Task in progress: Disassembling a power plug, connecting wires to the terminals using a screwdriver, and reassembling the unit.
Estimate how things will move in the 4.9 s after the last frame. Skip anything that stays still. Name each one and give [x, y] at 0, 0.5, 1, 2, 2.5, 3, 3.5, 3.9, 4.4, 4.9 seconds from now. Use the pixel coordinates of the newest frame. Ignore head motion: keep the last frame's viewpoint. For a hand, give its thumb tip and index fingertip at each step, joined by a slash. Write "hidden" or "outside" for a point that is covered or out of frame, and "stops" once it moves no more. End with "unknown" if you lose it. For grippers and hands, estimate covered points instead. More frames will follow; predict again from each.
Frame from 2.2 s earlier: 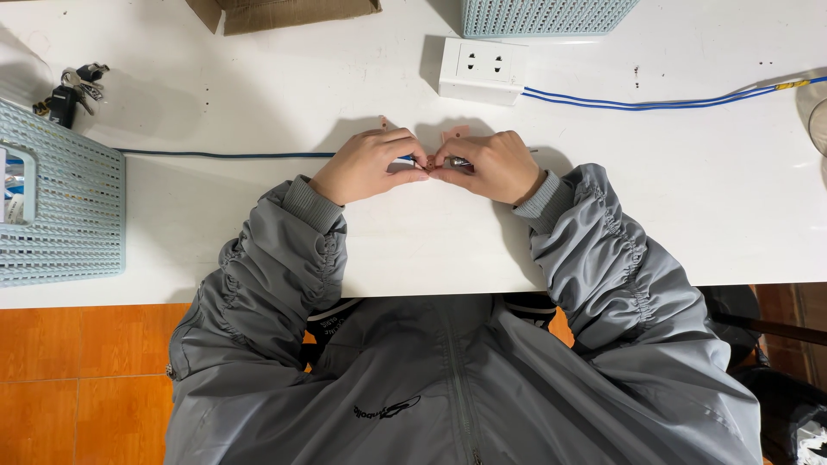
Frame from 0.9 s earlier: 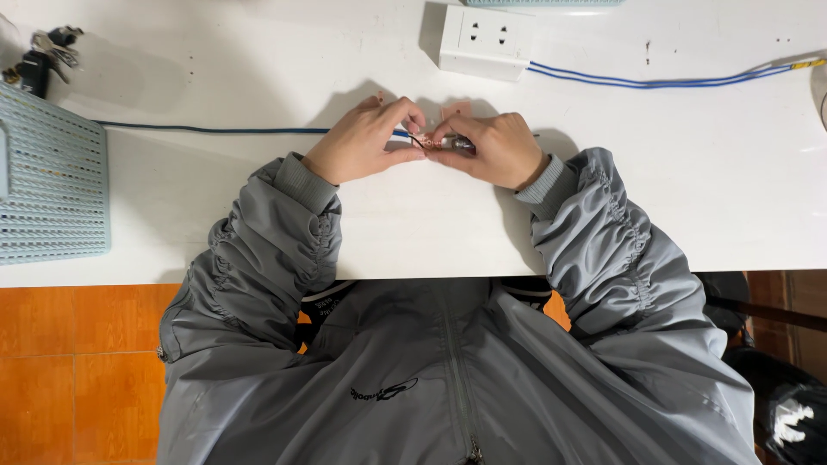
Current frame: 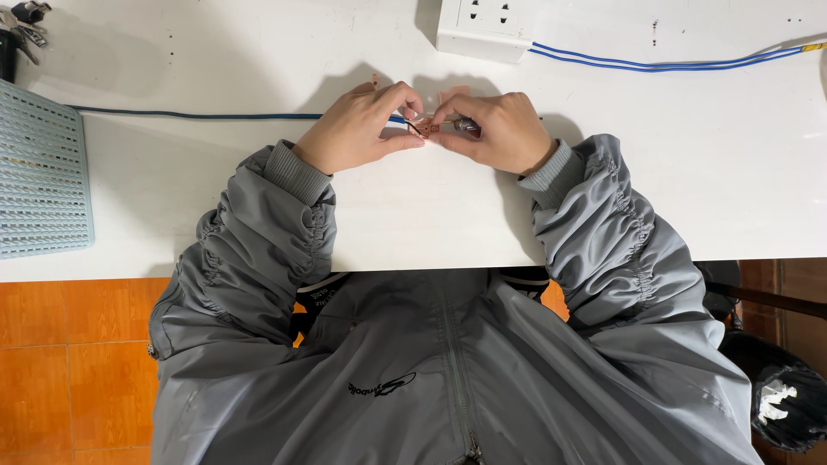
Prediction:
clear purple tester screwdriver: [469, 125] [467, 127] [468, 125] [502, 61] [486, 82] [469, 87] [451, 99] [449, 95] [455, 96] [457, 109]
dark blue cable with stripped ends: [243, 116] [245, 117] [246, 115] [269, 113] [267, 115] [253, 113] [245, 113] stops
left hand: [422, 144]/[414, 111] [419, 135]/[412, 108] [397, 107]/[407, 101] [448, 138]/[446, 116] [446, 144]/[431, 127] [446, 142]/[427, 127] [447, 143]/[423, 128] [447, 144]/[415, 131] [446, 143]/[427, 127] [444, 141]/[419, 131]
right hand: [435, 135]/[437, 120] [434, 142]/[441, 109] [438, 139]/[444, 109] [489, 71]/[497, 27] [491, 84]/[496, 32] [480, 90]/[480, 43] [453, 101]/[451, 74] [466, 92]/[455, 66] [477, 89]/[463, 64] [437, 113]/[444, 82]

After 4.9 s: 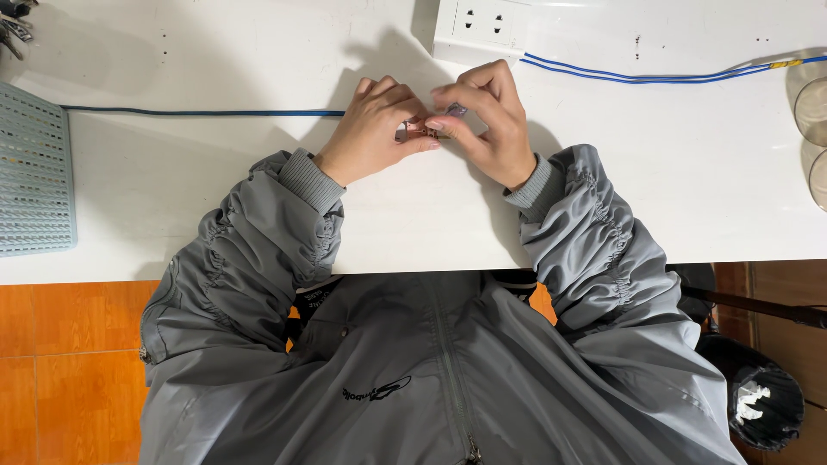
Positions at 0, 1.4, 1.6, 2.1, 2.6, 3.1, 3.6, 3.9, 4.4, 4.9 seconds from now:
pink plug cover: [451, 102] [451, 102] [451, 102] [451, 102] [451, 102] [438, 104] [420, 129] [423, 127] [418, 122] [424, 116]
clear purple tester screwdriver: [454, 112] [455, 101] [454, 102] [452, 100] [496, 60] [482, 96] [463, 114] [465, 113] [458, 118] [459, 111]
left hand: [437, 145]/[413, 135] [439, 148]/[422, 130] [439, 149]/[421, 129] [440, 147]/[419, 129] [432, 137]/[430, 105] [396, 94]/[384, 96] [395, 97]/[382, 96] [390, 93]/[380, 95] [428, 131]/[415, 119] [424, 114]/[430, 95]
right hand: [434, 116]/[441, 86] [476, 92]/[461, 80] [473, 94]/[457, 83] [453, 104]/[445, 75] [486, 73]/[486, 33] [437, 121]/[444, 95] [423, 145]/[425, 115] [428, 142]/[437, 116] [419, 135]/[437, 114] [421, 133]/[432, 103]

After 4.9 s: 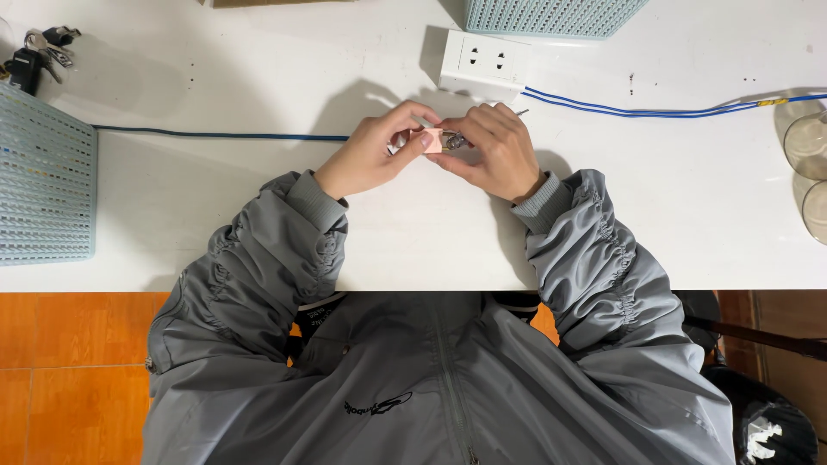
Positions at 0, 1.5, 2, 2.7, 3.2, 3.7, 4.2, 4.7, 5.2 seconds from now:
pink two-pin plug body: [432, 139] [418, 92] [422, 92] [430, 104] [400, 72] [406, 78] [409, 81] [416, 86] [419, 91]
pink plug cover: [432, 139] [418, 90] [422, 92] [430, 104] [400, 73] [405, 79] [409, 83] [419, 89] [422, 94]
clear purple tester screwdriver: [465, 136] [448, 111] [451, 109] [476, 89] [495, 92] [463, 111] stops
left hand: [432, 138]/[438, 120] [420, 106]/[417, 92] [416, 108]/[419, 97] [418, 113]/[425, 105] [388, 86]/[397, 79] [392, 88]/[401, 78] [396, 91]/[403, 82] [414, 108]/[405, 93] [418, 114]/[405, 102]
right hand: [429, 155]/[439, 128] [433, 107]/[435, 102] [431, 107]/[438, 104] [430, 107]/[464, 80] [498, 95]/[507, 89] [461, 118]/[467, 105] stops

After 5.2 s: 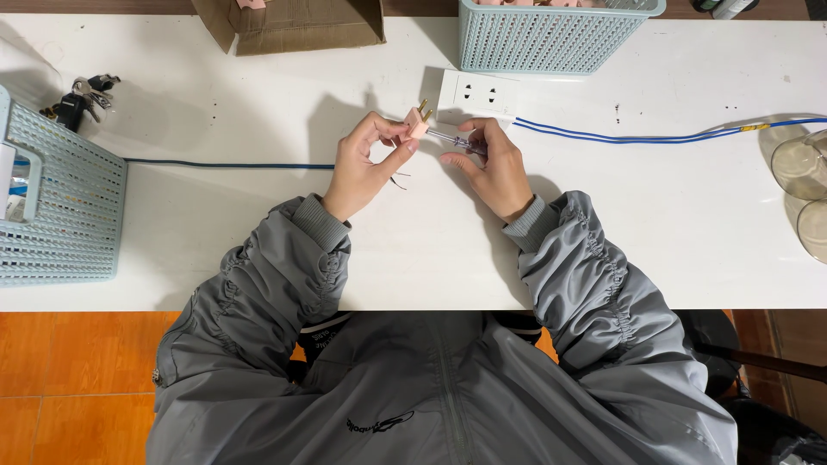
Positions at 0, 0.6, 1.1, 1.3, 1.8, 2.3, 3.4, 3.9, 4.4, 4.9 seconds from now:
pink two-pin plug body: [416, 123] [416, 123] [412, 120] [413, 121] [412, 119] [405, 117] [329, 80] hidden hidden hidden
pink plug cover: [419, 125] [419, 125] [415, 123] [416, 123] [414, 122] [406, 118] [329, 80] hidden hidden hidden
left hand: [415, 143]/[404, 132] [415, 143]/[403, 132] [413, 140]/[399, 130] [412, 140]/[400, 129] [411, 139]/[401, 127] [402, 133]/[397, 125] [322, 103]/[319, 73] [293, 107]/[293, 93] [315, 112]/[315, 112] [261, 94]/[259, 85]
right hand: [455, 146]/[464, 137] [453, 147]/[462, 139] [456, 144]/[461, 139] [454, 147]/[461, 136] [453, 147]/[458, 138] [447, 153]/[446, 160] [330, 90]/[330, 79] [246, 8]/[248, 13] [275, 26]/[272, 14] [357, 59]/[363, 64]

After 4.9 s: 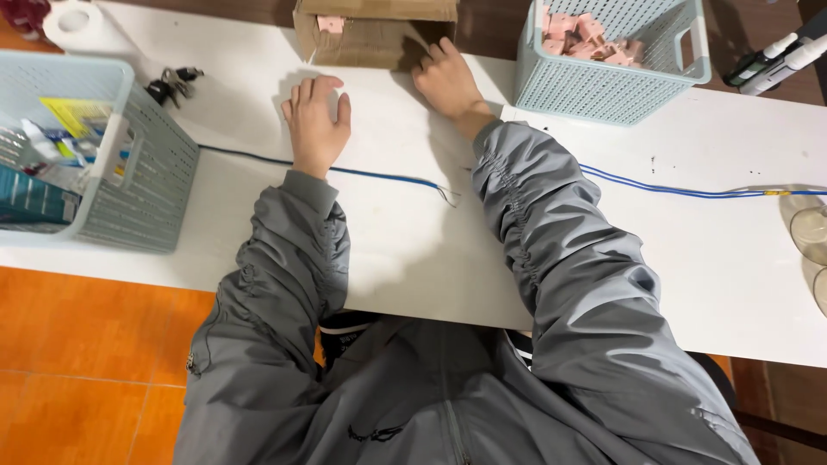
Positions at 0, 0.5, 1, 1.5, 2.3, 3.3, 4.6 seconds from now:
dark blue cable with stripped ends: [333, 169] [324, 162] [346, 147] [351, 153] [360, 152] [375, 153] [401, 148]
left hand: [341, 97]/[340, 88] [428, 186]/[424, 166] [469, 138]/[468, 146] [495, 153]/[489, 155] [481, 169]/[472, 171] [482, 167]/[471, 173] [475, 166]/[468, 171]
right hand: [423, 74]/[427, 79] [467, 105]/[470, 100] [506, 147]/[506, 127] [499, 158]/[500, 153] [494, 166]/[494, 165] [493, 170]/[496, 161] [495, 167]/[498, 155]

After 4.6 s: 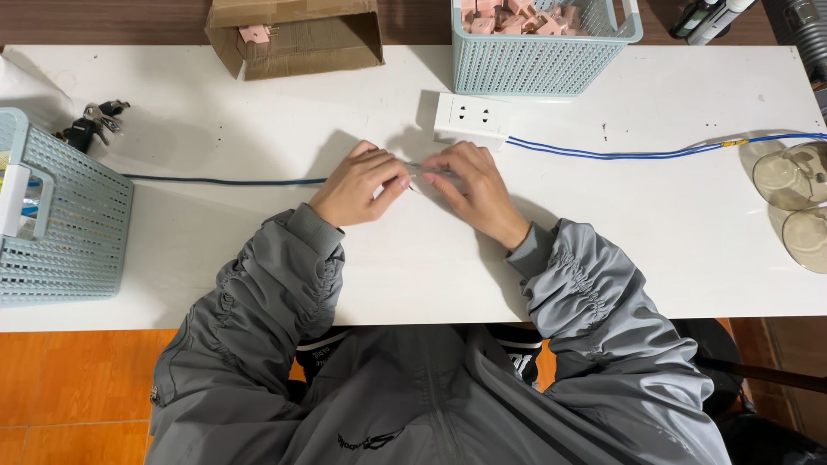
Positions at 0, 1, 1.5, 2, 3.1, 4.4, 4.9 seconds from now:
clear purple tester screwdriver: [439, 172] [452, 154] [469, 160] [470, 137] [457, 160] [430, 174] [428, 178]
dark blue cable with stripped ends: [271, 182] [250, 159] stops
pink two-pin plug: hidden hidden hidden [495, 16] [418, 181] [418, 193] [417, 205]
left hand: [406, 178]/[400, 184] [466, 57]/[466, 49] unknown
right hand: [426, 178]/[428, 165] [456, 165]/[458, 158] [455, 161]/[459, 151] [465, 148]/[467, 140] [468, 164]/[479, 134] [426, 181]/[416, 158] [424, 185]/[416, 156]

